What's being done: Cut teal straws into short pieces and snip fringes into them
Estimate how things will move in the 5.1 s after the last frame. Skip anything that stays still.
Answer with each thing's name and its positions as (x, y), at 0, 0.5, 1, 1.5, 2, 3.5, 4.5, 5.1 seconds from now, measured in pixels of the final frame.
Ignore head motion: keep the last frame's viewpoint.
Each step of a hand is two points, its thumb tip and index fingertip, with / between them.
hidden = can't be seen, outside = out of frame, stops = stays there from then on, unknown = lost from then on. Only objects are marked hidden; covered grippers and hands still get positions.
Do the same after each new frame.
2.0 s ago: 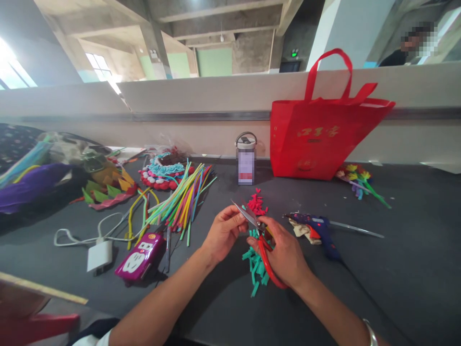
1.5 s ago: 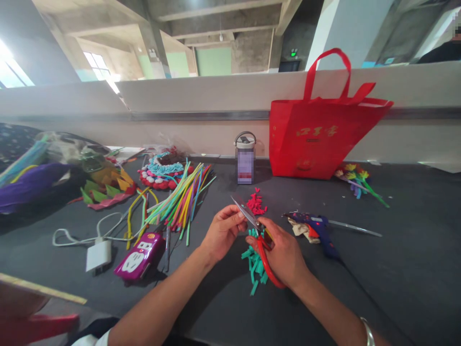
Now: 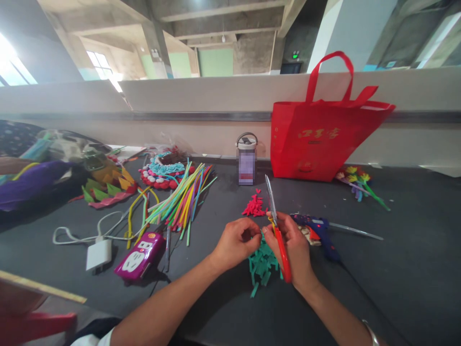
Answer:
red-handled scissors: (276, 229) (281, 228) (279, 230) (265, 237) (259, 241) (259, 239) (260, 243) (259, 244)
short teal straw piece: (261, 233) (263, 235) (263, 236) (245, 213) stops
left hand: (260, 238)/(260, 240) (260, 233)/(260, 237) (263, 241)/(262, 240) (246, 219)/(245, 220) (248, 218)/(248, 221) stops
right hand: (266, 229)/(270, 216) (266, 227)/(271, 214) (267, 228)/(271, 214) (256, 235)/(262, 218) (252, 240)/(257, 225) (252, 238)/(256, 226) (253, 239)/(256, 227) (252, 240)/(253, 230)

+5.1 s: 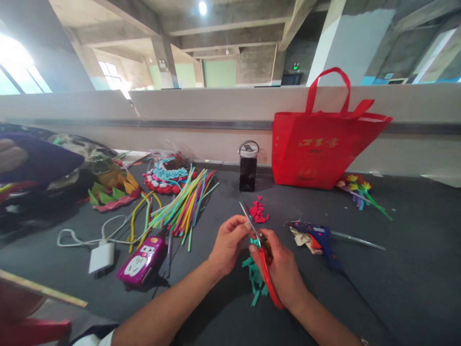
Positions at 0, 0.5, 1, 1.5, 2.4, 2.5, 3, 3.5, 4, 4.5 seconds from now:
red-handled scissors: (261, 250) (261, 250) (261, 249) (276, 241) (281, 238) (285, 234) (286, 228) (286, 227) (280, 230) (264, 242)
short teal straw piece: (249, 220) (251, 222) (251, 224) (254, 229) (259, 239) (251, 226) (229, 222) (227, 227) (227, 227) hidden
left hand: (252, 224)/(250, 228) (254, 229)/(251, 231) (254, 228)/(251, 229) (258, 235)/(252, 234) (257, 244)/(255, 242) (248, 235)/(248, 234) (224, 227)/(226, 226) (203, 213)/(208, 213) (211, 212)/(213, 211) (243, 214)/(240, 212)
right hand: (254, 246)/(255, 236) (254, 246)/(256, 233) (253, 247)/(255, 239) (265, 240)/(270, 226) (269, 234)/(274, 222) (273, 231)/(279, 219) (279, 225)/(283, 214) (281, 226)/(285, 213) (277, 228)/(279, 216) (263, 238)/(261, 222)

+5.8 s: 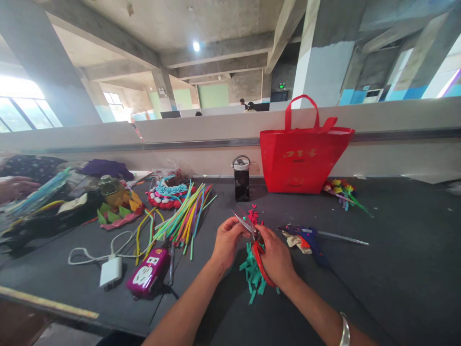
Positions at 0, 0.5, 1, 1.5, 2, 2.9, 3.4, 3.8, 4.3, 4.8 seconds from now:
red-handled scissors: (256, 243) (256, 244) (256, 243) (256, 244) (265, 234) (268, 235) (260, 241) (257, 243) stops
short teal straw piece: (243, 219) (243, 221) (243, 222) (244, 222) (253, 233) (258, 240) (241, 216) (241, 222) stops
left hand: (247, 226)/(246, 226) (246, 226)/(245, 226) (246, 226)/(245, 226) (244, 225)/(243, 226) (256, 238)/(252, 238) (256, 240)/(257, 242) (242, 221)/(241, 222) (245, 224)/(244, 225) stops
right hand: (260, 245)/(254, 227) (259, 247)/(252, 231) (259, 248)/(252, 232) (259, 247)/(252, 234) (258, 234)/(260, 225) (262, 234)/(260, 223) (255, 240)/(256, 227) (258, 244)/(255, 229) stops

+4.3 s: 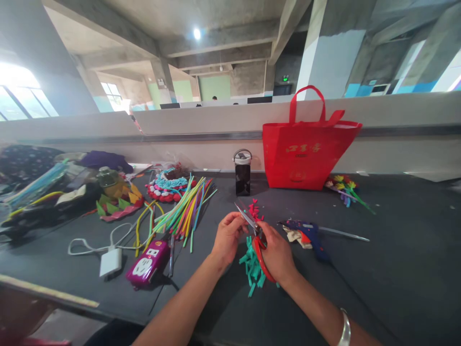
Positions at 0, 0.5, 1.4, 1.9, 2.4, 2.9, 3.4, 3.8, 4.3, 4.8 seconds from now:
red-handled scissors: (256, 236) (257, 238) (258, 238) (258, 238) (258, 238) (258, 239) (258, 239) (257, 239) (265, 236) (269, 232)
short teal straw piece: (243, 215) (244, 214) (245, 217) (245, 218) (246, 219) (244, 218) (245, 219) (245, 219) (245, 215) (256, 228)
left hand: (246, 218)/(245, 219) (246, 219)/(244, 220) (247, 219)/(246, 220) (248, 220)/(246, 221) (249, 220)/(248, 221) (248, 220)/(245, 222) (248, 221)/(247, 222) (247, 220)/(246, 222) (247, 220)/(244, 219) (258, 239)/(258, 238)
right hand: (260, 240)/(255, 225) (260, 240)/(255, 224) (261, 241)/(254, 227) (261, 240)/(255, 225) (260, 241)/(254, 228) (261, 241)/(255, 225) (261, 242)/(253, 228) (260, 241)/(253, 228) (260, 233)/(260, 223) (262, 230)/(264, 217)

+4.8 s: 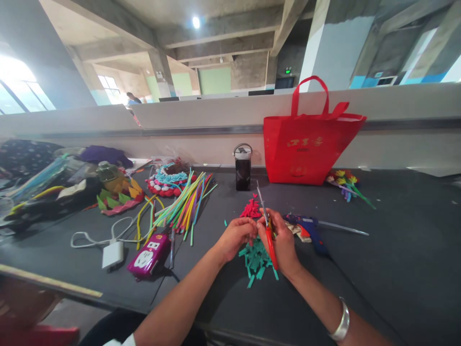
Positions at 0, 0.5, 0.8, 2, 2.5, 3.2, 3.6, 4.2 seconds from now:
red-handled scissors: (268, 226) (273, 225) (275, 222) (256, 235) (256, 235) (258, 235) (266, 229) (272, 224)
short teal straw piece: (256, 222) (260, 222) (260, 223) (247, 214) (247, 214) (248, 215) (247, 211) (258, 222)
left hand: (257, 233)/(257, 231) (262, 228)/(259, 228) (260, 231)/(257, 230) (247, 213)/(247, 220) (247, 213)/(246, 220) (249, 215)/(249, 219) (248, 216)/(246, 218) (257, 228)/(257, 229)
right hand: (261, 224)/(263, 211) (264, 223)/(265, 211) (265, 221)/(266, 211) (256, 237)/(251, 221) (257, 238)/(251, 222) (257, 237)/(251, 225) (258, 225)/(259, 216) (264, 222)/(266, 211)

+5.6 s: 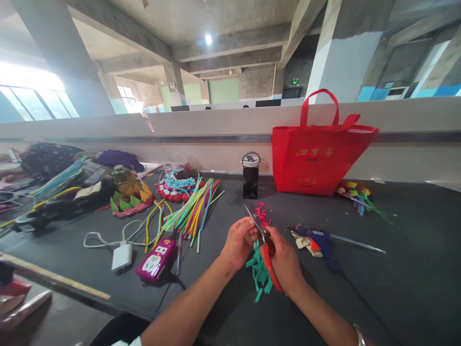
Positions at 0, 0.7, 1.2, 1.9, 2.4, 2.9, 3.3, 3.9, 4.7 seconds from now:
red-handled scissors: (265, 244) (269, 243) (274, 243) (270, 242) (270, 243) (273, 240) stops
short teal straw piece: (254, 221) (251, 217) (217, 213) hidden hidden hidden hidden hidden hidden
left hand: (255, 221)/(255, 228) (251, 220)/(250, 227) (215, 218)/(215, 219) (226, 229)/(225, 230) (227, 232)/(227, 230) (223, 222)/(226, 221) (251, 241)/(249, 242) (253, 244)/(254, 246) (251, 236)/(253, 235)
right hand: (265, 246)/(261, 230) (267, 241)/(263, 233) (267, 238)/(268, 230) (265, 240)/(268, 229) (265, 241)/(266, 230) (267, 238)/(269, 228) stops

